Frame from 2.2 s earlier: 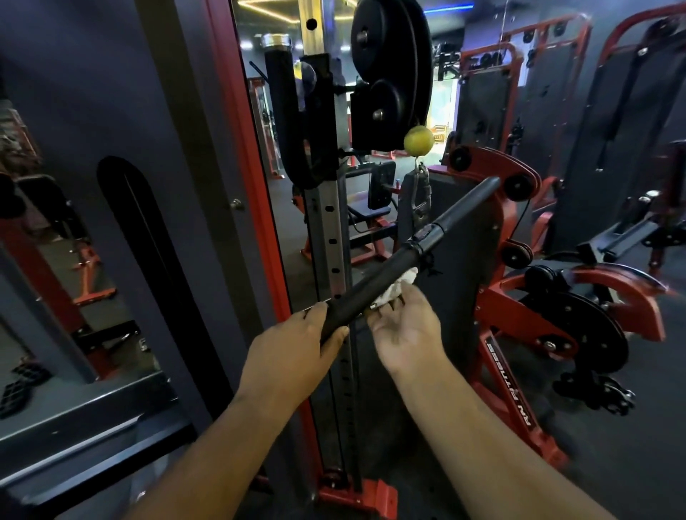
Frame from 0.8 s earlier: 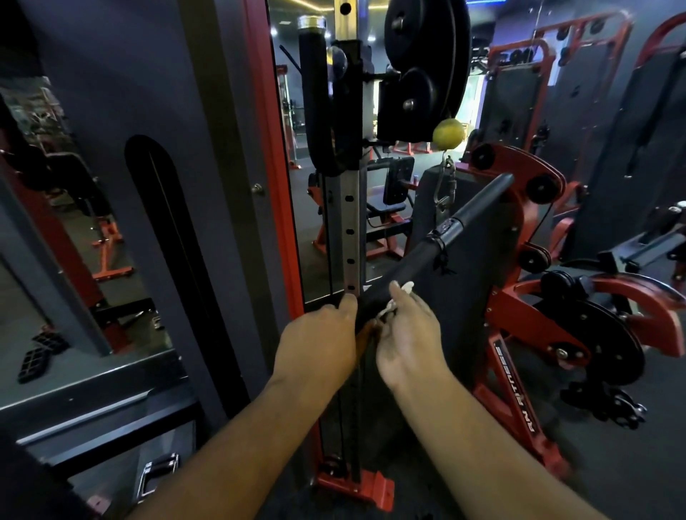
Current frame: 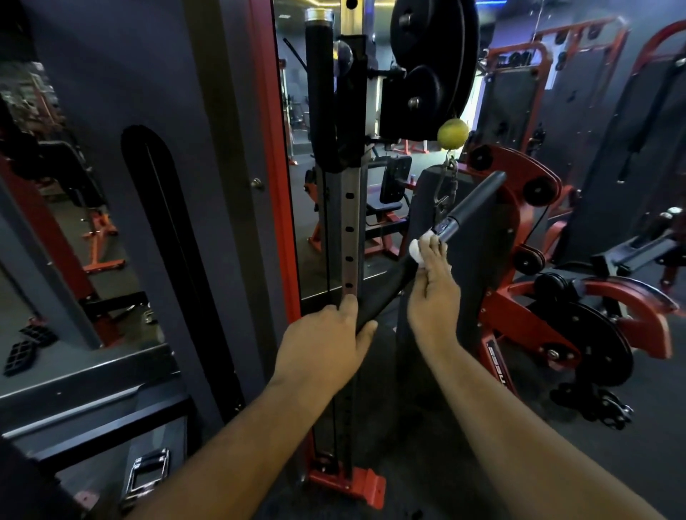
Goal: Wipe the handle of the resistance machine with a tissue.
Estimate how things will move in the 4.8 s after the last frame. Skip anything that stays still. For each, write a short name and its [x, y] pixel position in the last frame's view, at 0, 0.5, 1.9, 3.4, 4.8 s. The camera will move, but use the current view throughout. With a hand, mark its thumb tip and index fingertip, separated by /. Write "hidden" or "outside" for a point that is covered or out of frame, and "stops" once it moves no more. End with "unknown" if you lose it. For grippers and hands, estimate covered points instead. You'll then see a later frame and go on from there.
white tissue: [419, 248] [368, 284] [399, 243] [375, 317] [327, 325]
black straight cable bar: [439, 233] [440, 237] [412, 232] [411, 240] [376, 232]
left hand: [376, 314]/[355, 291] [362, 321]/[352, 296] [326, 338]/[324, 291] [342, 332]/[340, 285] [284, 322]/[306, 277]
right hand: [422, 271]/[426, 237] [385, 303]/[366, 272] [409, 263]/[406, 233] [379, 299]/[362, 301] [342, 302]/[332, 306]

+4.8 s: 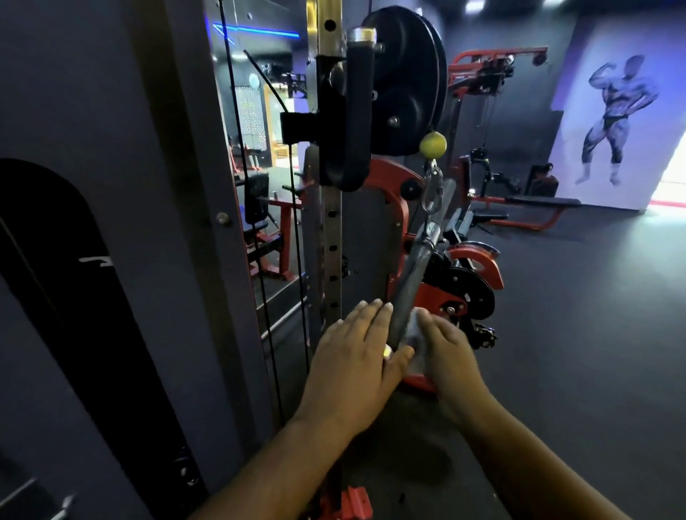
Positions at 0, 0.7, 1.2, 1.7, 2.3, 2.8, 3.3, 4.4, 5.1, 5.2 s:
white tissue: [414, 338] [375, 74] [376, 56] [362, 85] [372, 167] [366, 183] [386, 140] [365, 155] [359, 200] [371, 192]
black straight cable bar: [427, 238] [463, 209] stops
left hand: [411, 346]/[389, 298] [365, 12]/outside [372, 35]/[377, 26] [370, 25]/[379, 22] [385, 52]/[370, 41] [382, 47]/[368, 42] [379, 41]/[382, 28] [353, 66]/[365, 11] [353, 88]/[369, 23] [354, 89]/[369, 25]
right hand: [426, 310]/[404, 319] [369, 94]/[362, 66] [326, 79]/[338, 70] [353, 111]/[382, 48] [377, 176]/[368, 153] [370, 178]/[355, 167] [396, 133]/[383, 122] [381, 184]/[350, 176] [364, 187]/[348, 179] [376, 178]/[361, 174]

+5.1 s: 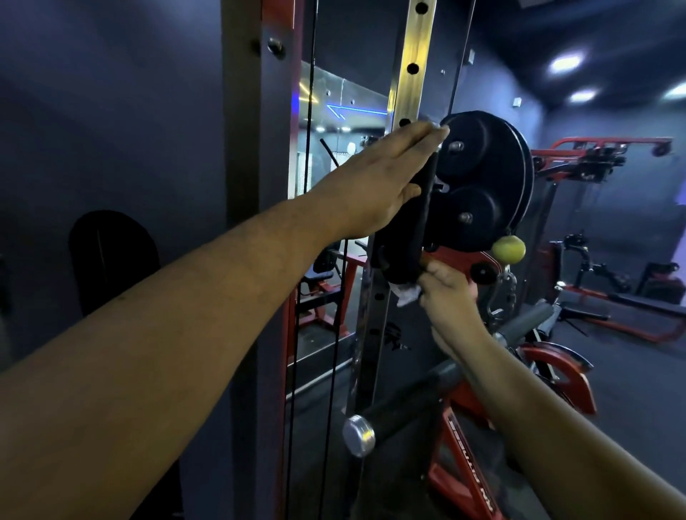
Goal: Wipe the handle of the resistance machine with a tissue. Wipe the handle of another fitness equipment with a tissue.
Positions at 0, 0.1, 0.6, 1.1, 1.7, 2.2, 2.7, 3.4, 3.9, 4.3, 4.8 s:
white tissue: [406, 293] [419, 289] [434, 275] [426, 275] [416, 282] outside hidden hidden hidden hidden hidden
left hand: [411, 186]/[436, 128] [412, 187]/[437, 129] [411, 185]/[435, 125] [410, 189]/[438, 124] [412, 192]/[440, 128] outside unknown
right hand: [415, 280]/[397, 269] [428, 275]/[410, 268] [434, 253]/[418, 256] [405, 250]/[396, 257] [432, 300]/[420, 266] outside unknown

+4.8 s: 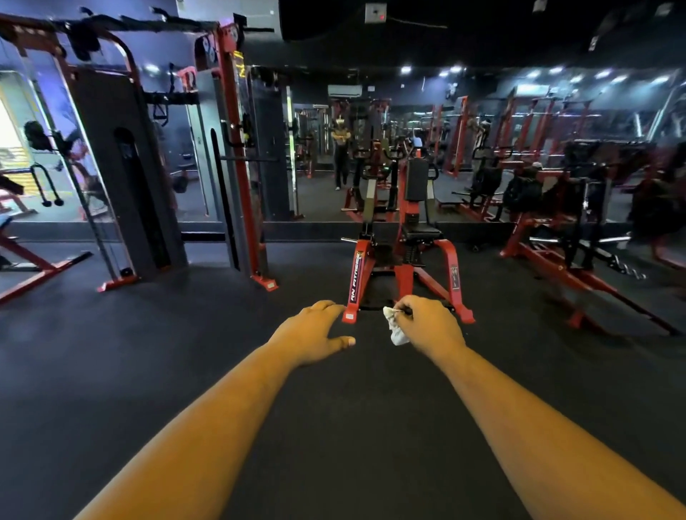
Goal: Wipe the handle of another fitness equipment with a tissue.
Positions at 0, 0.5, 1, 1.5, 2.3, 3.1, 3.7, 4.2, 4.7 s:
white tissue: [396, 325] [379, 248] [354, 226] [348, 210] [351, 190] [362, 179] [378, 170] [389, 161] [386, 173]
left hand: [354, 341]/[345, 302] [357, 261]/[355, 244] [338, 232]/[337, 221] [336, 211]/[337, 204] [340, 190]/[342, 186] [354, 176]/[357, 172] [371, 166]/[375, 161] [377, 166]/[382, 162] [378, 167]/[383, 163]
right hand: [399, 315]/[394, 317] [383, 242]/[381, 244] [356, 223]/[355, 224] [350, 207]/[350, 209] [354, 189]/[354, 188] [364, 178]/[363, 178] [379, 170]/[379, 169] [388, 164]/[389, 160] [385, 176]/[384, 174]

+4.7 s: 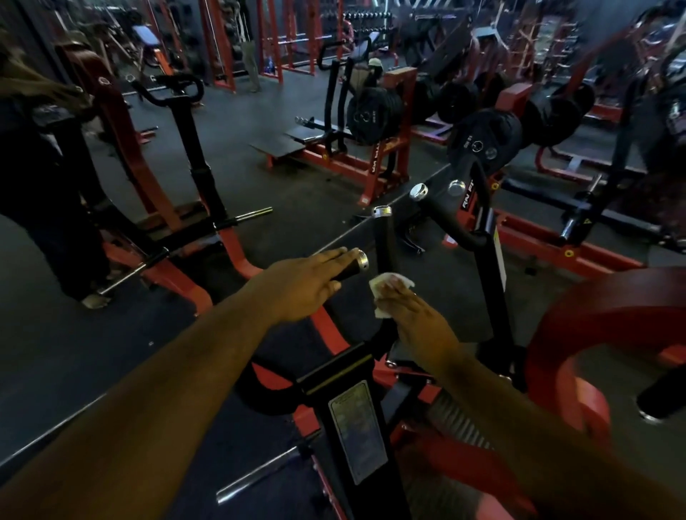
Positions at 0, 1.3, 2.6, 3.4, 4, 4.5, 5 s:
white tissue: [387, 291] [406, 258] [378, 221] [387, 271] [389, 294] [393, 293] [388, 310]
right hand: [396, 316]/[376, 297] [408, 276]/[406, 247] [398, 241]/[371, 226] [399, 297]/[374, 283] [403, 323]/[374, 308] [402, 320]/[380, 300] [381, 346]/[369, 322]

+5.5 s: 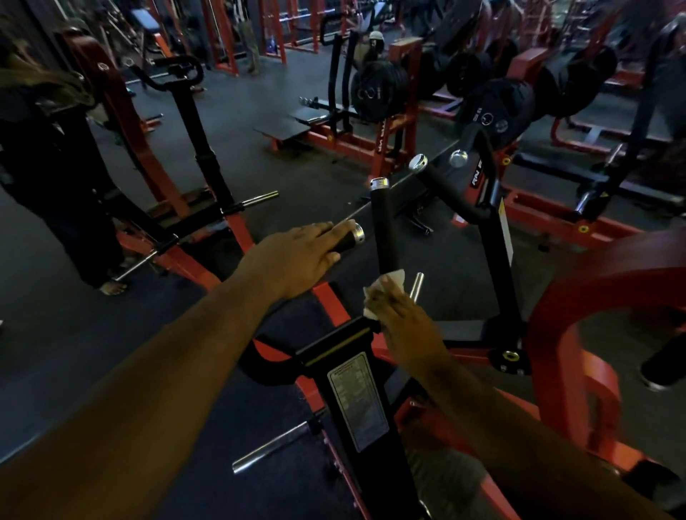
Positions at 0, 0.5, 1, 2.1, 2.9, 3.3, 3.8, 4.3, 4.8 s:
white tissue: [383, 291] [409, 218] [396, 263] [394, 208] [385, 197] [396, 217] [400, 255] [403, 295] [391, 245]
right hand: [381, 319]/[368, 295] [414, 218]/[410, 202] [398, 283]/[399, 253] [393, 201]/[381, 203] [361, 196]/[364, 207] [364, 229]/[373, 236] [368, 257]/[370, 272] [367, 290]/[368, 298] [371, 247]/[377, 248]

